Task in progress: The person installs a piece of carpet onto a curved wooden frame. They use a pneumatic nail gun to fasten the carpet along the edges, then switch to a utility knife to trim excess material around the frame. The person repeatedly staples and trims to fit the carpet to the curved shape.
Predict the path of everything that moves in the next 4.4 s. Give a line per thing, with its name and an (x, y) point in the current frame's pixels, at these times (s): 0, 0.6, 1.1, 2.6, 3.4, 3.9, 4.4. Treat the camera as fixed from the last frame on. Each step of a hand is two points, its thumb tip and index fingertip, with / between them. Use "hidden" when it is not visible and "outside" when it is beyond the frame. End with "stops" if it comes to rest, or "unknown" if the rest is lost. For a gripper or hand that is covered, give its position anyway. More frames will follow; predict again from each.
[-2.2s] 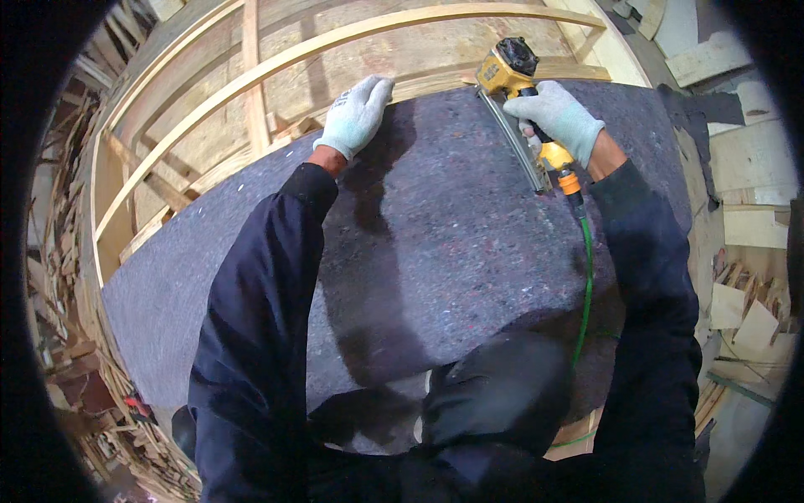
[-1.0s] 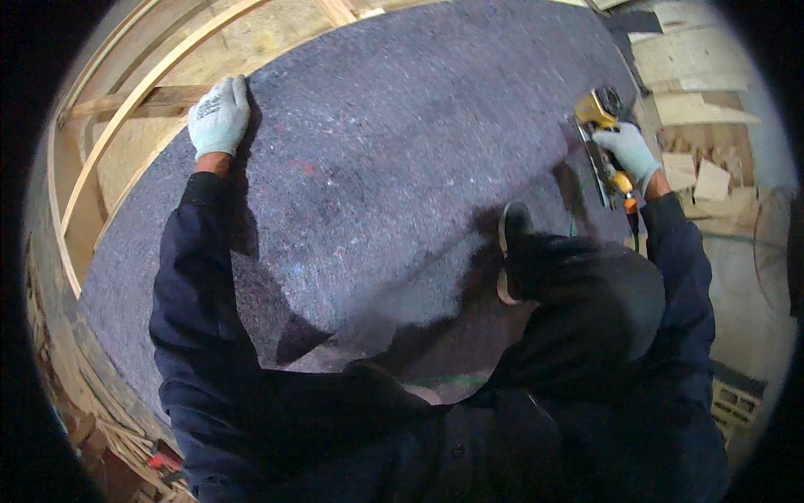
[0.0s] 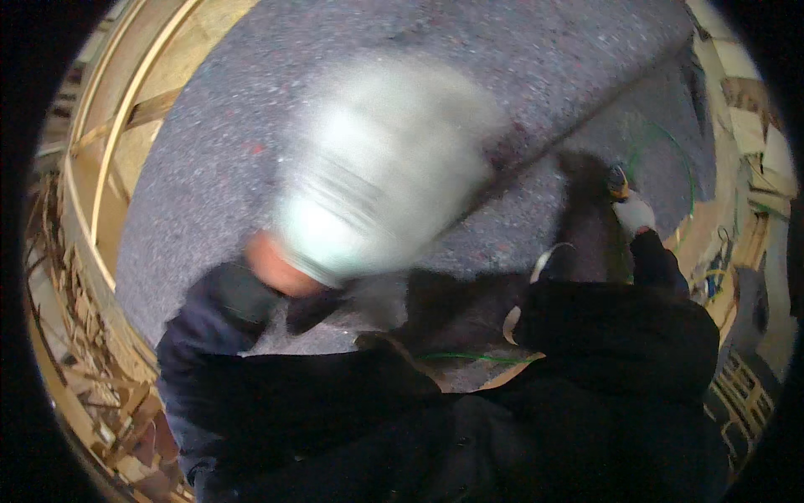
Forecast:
yellow pneumatic nail gun: (619, 186) (621, 187) (619, 188) (577, 176) (612, 174) (648, 145) (696, 93)
grey felt carpet: (484, 189) (425, 171) (430, 181) (432, 199) (453, 163) (540, 80) (546, 78)
green air hose: (672, 145) (675, 143) (681, 154) (638, 120) (686, 149) (713, 159) (644, 189)
left hand: (430, 172)/(450, 128) (490, 184)/(486, 176) (477, 198)/(479, 182) (477, 191)/(491, 193) (502, 165)/(511, 161) (585, 84)/(589, 83) (577, 83)/(581, 100)
right hand: (618, 204)/(625, 196) (624, 205)/(630, 193) (619, 206)/(625, 195) (569, 212)/(571, 190) (610, 181)/(605, 175) (647, 153)/(647, 161) (694, 93)/(693, 99)

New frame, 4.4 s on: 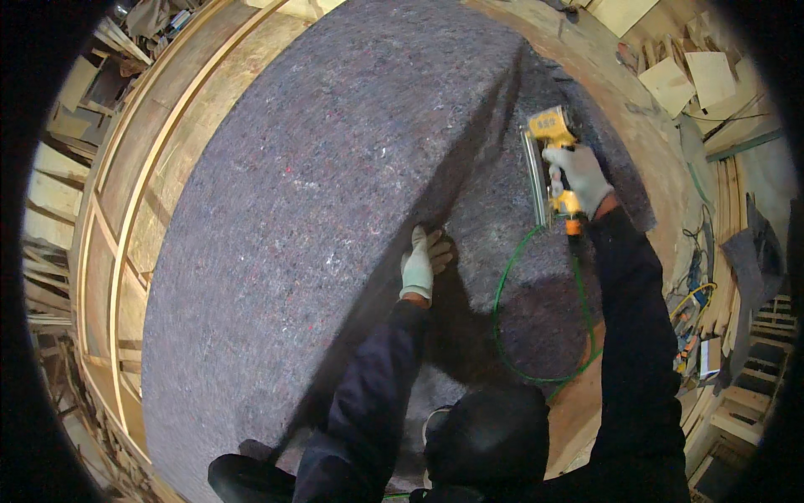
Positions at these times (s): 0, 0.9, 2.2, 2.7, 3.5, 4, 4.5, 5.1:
yellow pneumatic nail gun: (551, 147) (515, 117) (543, 48) (524, 22) (537, 78) (522, 105) (492, 132) (497, 136)
grey felt carpet: (383, 245) (406, 207) (413, 199) (411, 206) (417, 220) (415, 227) (410, 233) (375, 263)
green air hose: (500, 340) (473, 309) (530, 320) (534, 312) (531, 300) (528, 286) (513, 280) (473, 288)
left hand: (415, 232)/(438, 235) (455, 163)/(462, 174) (468, 168)/(483, 182) (471, 170)/(485, 181) (474, 166)/(490, 180) (477, 165)/(494, 180) (481, 162)/(496, 179) (393, 279)/(408, 268)
right hand: (547, 152)/(550, 160) (505, 120)/(510, 127) (538, 50)/(549, 64) (514, 23)/(523, 33) (535, 87)/(542, 94) (526, 117)/(524, 109) (502, 156)/(499, 150) (513, 170)/(499, 159)

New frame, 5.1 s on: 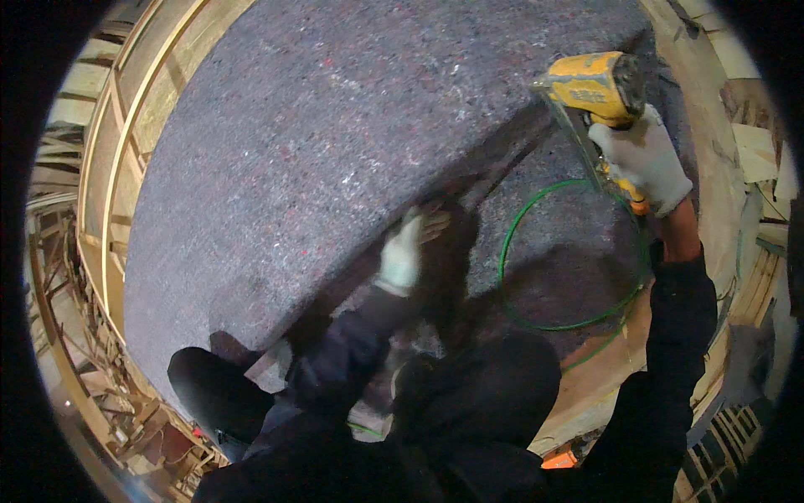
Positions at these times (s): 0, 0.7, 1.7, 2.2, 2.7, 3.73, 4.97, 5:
yellow pneumatic nail gun: (597, 108) (573, 140) (459, 220) (434, 227) (391, 274) (314, 316) (275, 340) (273, 342)
grey felt carpet: (402, 189) (405, 200) (382, 222) (349, 245) (328, 269) (306, 286) (292, 316) (292, 316)
green air hose: (504, 264) (482, 271) (436, 297) (434, 334) (391, 358) (350, 388) (315, 403) (313, 405)
left hand: (417, 213)/(437, 205) (441, 214)/(457, 217) (467, 219)/(465, 222) (424, 228)/(444, 230) (336, 293)/(356, 282) (378, 276)/(385, 263) (255, 377)/(258, 367) (255, 376)/(259, 365)
right hand: (599, 154)/(590, 135) (567, 173)/(567, 151) (472, 263)/(453, 247) (444, 268)/(449, 247) (388, 310)/(398, 277) (330, 348)/(322, 330) (286, 365)/(283, 342) (287, 368)/(282, 345)

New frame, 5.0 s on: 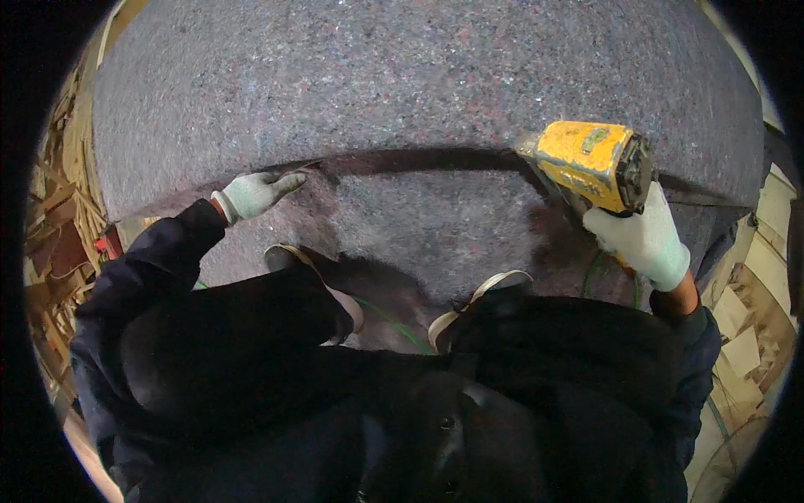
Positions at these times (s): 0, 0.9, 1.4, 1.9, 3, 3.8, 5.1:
yellow pneumatic nail gun: (590, 171) (559, 130) (499, 176) (401, 180) (328, 171) (276, 167) (234, 174)
grey felt carpet: (421, 145) (397, 137) (391, 157) (362, 161) (322, 142) (295, 148) (229, 162)
green air hose: (588, 274) (534, 269) (317, 296) (279, 287) (157, 281) (151, 283) (150, 283)
left hand: (293, 188)/(299, 177) (242, 185)/(252, 174) (257, 190)/(262, 179) (273, 194)/(278, 187) (277, 177)/(282, 178) (198, 177)/(214, 173) (167, 200)/(177, 196)
right hand: (589, 212)/(586, 180) (555, 187)/(557, 152) (481, 222)/(488, 187) (383, 236)/(383, 204) (322, 232)/(329, 196) (274, 226)/(287, 193) (239, 227)/(245, 203)

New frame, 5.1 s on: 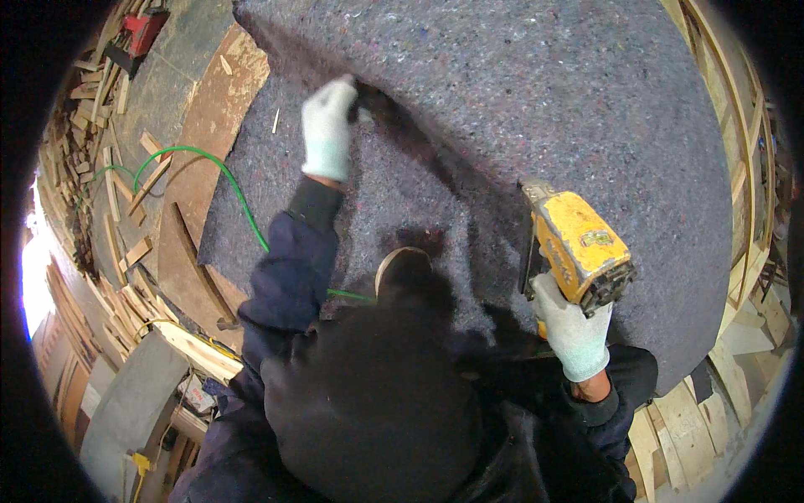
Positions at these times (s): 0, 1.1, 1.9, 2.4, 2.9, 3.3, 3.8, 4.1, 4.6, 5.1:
yellow pneumatic nail gun: (573, 251) (537, 250) (462, 144) (381, 75) (361, 53) (299, 20) (303, 43) (456, 201) (551, 291) (606, 346)
grey felt carpet: (502, 170) (496, 175) (513, 133) (552, 210) (555, 198) (550, 199) (534, 191) (541, 262) stops
green air hose: (224, 167) (228, 154) (201, 135) (177, 130) (175, 139) (160, 135) (170, 149) (208, 161) (223, 169) (638, 382)
left hand: (351, 84)/(366, 94) (337, 83)/(340, 92) (338, 82)/(343, 87) (346, 93)/(353, 98) (351, 97)/(356, 100) (350, 98)/(351, 102) (345, 95)/(353, 91) (317, 88)/(326, 88) (352, 74)/(307, 53) (585, 243)/(622, 224)
right hand: (533, 287)/(544, 267) (500, 314)/(490, 275) (421, 208)/(425, 171) (347, 139)/(338, 118) (325, 112)/(329, 101) (269, 74)/(274, 71) (292, 99)/(305, 65) (458, 233)/(469, 209) (555, 311)/(559, 295) (600, 366)/(602, 360)

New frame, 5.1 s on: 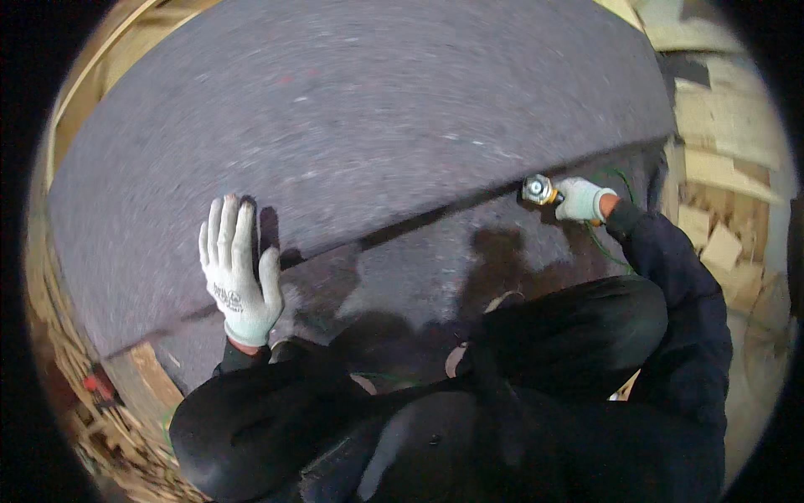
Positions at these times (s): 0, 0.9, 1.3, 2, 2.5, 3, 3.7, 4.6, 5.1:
yellow pneumatic nail gun: (541, 191) (542, 233) (535, 318) (608, 284) (598, 297) (642, 302) (728, 216) (704, 220) (704, 220)
green air hose: (616, 174) (684, 233) (648, 236) (678, 235) (686, 217) (692, 231) (777, 288) (713, 278) hidden
left hand: (263, 250)/(246, 207) (669, 273)/(660, 277) (720, 337)/(706, 338) (745, 435)/(741, 401) unknown
right hand: (558, 214)/(559, 204) (696, 256)/(694, 269) (644, 335)/(630, 329) (721, 259)/(709, 263) (722, 274)/(720, 285) (741, 298)/(731, 302) unknown

